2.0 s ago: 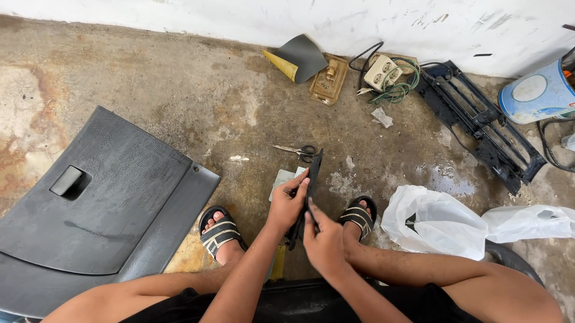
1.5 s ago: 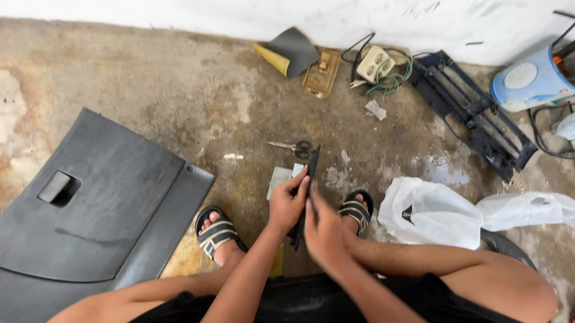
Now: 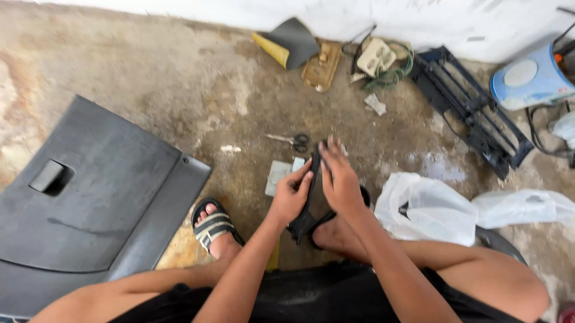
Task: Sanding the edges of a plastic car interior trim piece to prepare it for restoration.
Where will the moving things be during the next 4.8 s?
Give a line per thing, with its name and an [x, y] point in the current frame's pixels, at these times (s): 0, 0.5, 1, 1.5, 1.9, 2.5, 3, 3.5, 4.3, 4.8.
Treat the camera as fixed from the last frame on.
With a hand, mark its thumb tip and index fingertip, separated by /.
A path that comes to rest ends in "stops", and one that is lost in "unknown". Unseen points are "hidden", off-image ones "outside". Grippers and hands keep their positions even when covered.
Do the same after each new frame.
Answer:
black plastic dashboard trim frame with metal bracket: [307, 193] [304, 194] [298, 191] stops
small dark folded sandpaper piece: [323, 161] [325, 162] [325, 150] [313, 183] [315, 192] [297, 238] [298, 238] [298, 230] [297, 234] [328, 188]
left hand: [307, 174]/[310, 160] [304, 174]/[307, 163] [300, 169]/[306, 167] [302, 170]/[308, 167] [301, 168]/[307, 166] stops
right hand: [323, 163]/[320, 143] [326, 168]/[318, 151] [326, 161]/[313, 150] [316, 198]/[300, 188] [319, 197]/[301, 186] [303, 245]/[282, 235] [303, 239]/[283, 232] [306, 236]/[285, 227] [305, 240]/[285, 229] [318, 188]/[323, 189]

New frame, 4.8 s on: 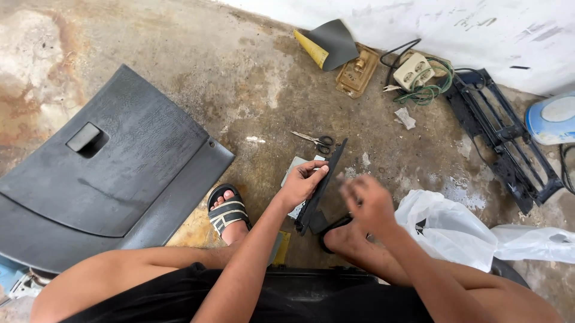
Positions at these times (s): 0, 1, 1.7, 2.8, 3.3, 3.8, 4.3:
black plastic dashboard trim frame with metal bracket: [319, 188] [332, 202] [336, 204] [333, 202] [336, 202] [333, 200] [327, 194]
small dark folded sandpaper piece: [352, 193] [355, 172] [362, 171] [357, 171] [365, 152] [353, 180] [325, 260]
left hand: [324, 169]/[328, 167] [342, 178]/[353, 161] [350, 178]/[358, 162] [342, 176]/[353, 157] [349, 180]/[358, 163] [346, 181]/[354, 162] [334, 170]/[343, 158]
right hand: [342, 192]/[346, 193] [348, 175]/[356, 157] [360, 168]/[368, 154] [355, 169]/[361, 153] [363, 158]/[369, 140] [348, 183]/[357, 162] [334, 265]/[326, 250]

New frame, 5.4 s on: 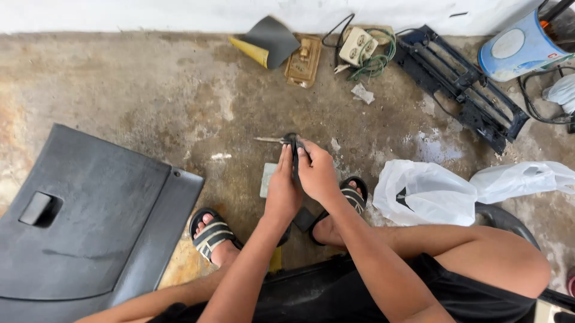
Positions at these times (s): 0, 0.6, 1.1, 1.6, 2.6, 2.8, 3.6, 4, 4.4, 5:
black plastic dashboard trim frame with metal bracket: [293, 187] [300, 190] [296, 185] [302, 189] [284, 187] [306, 186] [364, 214] [367, 215] stops
small dark folded sandpaper piece: [303, 153] [309, 150] [303, 151] [310, 153] [350, 161] [383, 154] [504, 171] [516, 166] [509, 162] [508, 158]
left hand: [291, 178]/[291, 144] [296, 179]/[297, 143] [296, 178]/[292, 141] [301, 182]/[298, 143] [289, 164]/[284, 130] [290, 169]/[290, 125] [280, 173]/[292, 129] [286, 190]/[310, 139] [287, 194]/[312, 141] [277, 184]/[318, 140]
right hand: [300, 149]/[297, 139] [310, 147]/[307, 140] [304, 148]/[300, 142] [311, 148]/[309, 142] [361, 154]/[354, 149] [395, 143]/[386, 140] [533, 160]/[513, 166] [537, 160]/[518, 163] [524, 156]/[511, 166] [521, 157]/[506, 161]

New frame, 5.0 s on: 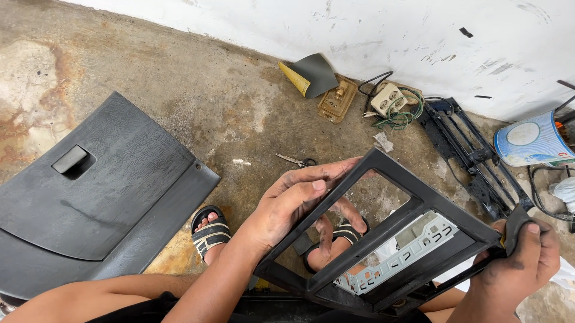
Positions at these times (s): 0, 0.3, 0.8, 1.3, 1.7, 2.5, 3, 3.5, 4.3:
black plastic dashboard trim frame with metal bracket: [385, 247] [383, 249] [369, 246] [365, 242] [353, 231] [300, 223] [304, 226] stops
small dark folded sandpaper piece: [517, 228] [511, 223] [469, 202] [465, 204] [454, 206] [317, 214] hidden hidden hidden
left hand: [328, 185]/[364, 161] [349, 206]/[371, 168] [350, 189]/[367, 159] [336, 175]/[353, 151] [330, 173]/[337, 150] [323, 191]/[318, 186] [326, 203]/[320, 198] stops
right hand: [530, 229]/[515, 231] [524, 223]/[518, 225] [480, 203]/[467, 203] [476, 202]/[465, 206] [465, 201]/[457, 208] [304, 214]/[303, 217] [315, 217]/[309, 213] [324, 205]/[326, 196] [313, 229]/[309, 220]

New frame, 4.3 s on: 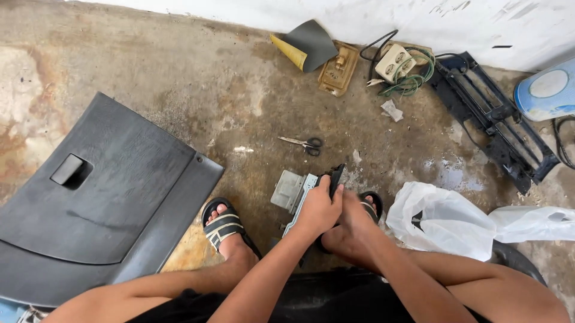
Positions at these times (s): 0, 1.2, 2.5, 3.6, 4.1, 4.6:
black plastic dashboard trim frame with metal bracket: [316, 211] [315, 211] [318, 210] [318, 211] [306, 210] [298, 209]
left hand: [338, 187]/[331, 185] [334, 187]/[331, 195] [337, 184]/[332, 191] [337, 184]/[333, 195] [329, 179]/[317, 179] [318, 174]/[314, 185]
right hand: [326, 208]/[321, 200] [324, 219]/[315, 209] [311, 240]/[309, 236] [327, 207]/[319, 201] [314, 238]/[311, 237] [310, 228]/[301, 215]

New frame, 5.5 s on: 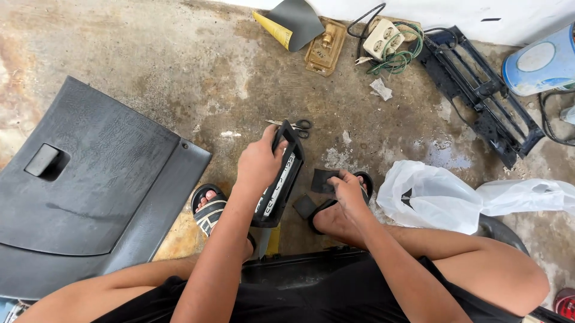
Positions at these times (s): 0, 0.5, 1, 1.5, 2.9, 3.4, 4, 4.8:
black plastic dashboard trim frame with metal bracket: [279, 176] [276, 174] [265, 179] [290, 168] [297, 156] stops
small dark folded sandpaper piece: [325, 181] [323, 179] [312, 172] [321, 167] [334, 158] stops
left hand: [285, 144]/[276, 129] [272, 138]/[265, 127] [291, 149]/[279, 129] [324, 143]/[322, 121] [297, 120]/[289, 135] stops
right hand: [328, 180]/[325, 172] [333, 173]/[334, 166] [315, 175]/[314, 168] [313, 164]/[314, 158] [327, 154]/[327, 163] [326, 150]/[328, 159] [326, 156]/[329, 163] [325, 151]/[333, 167]

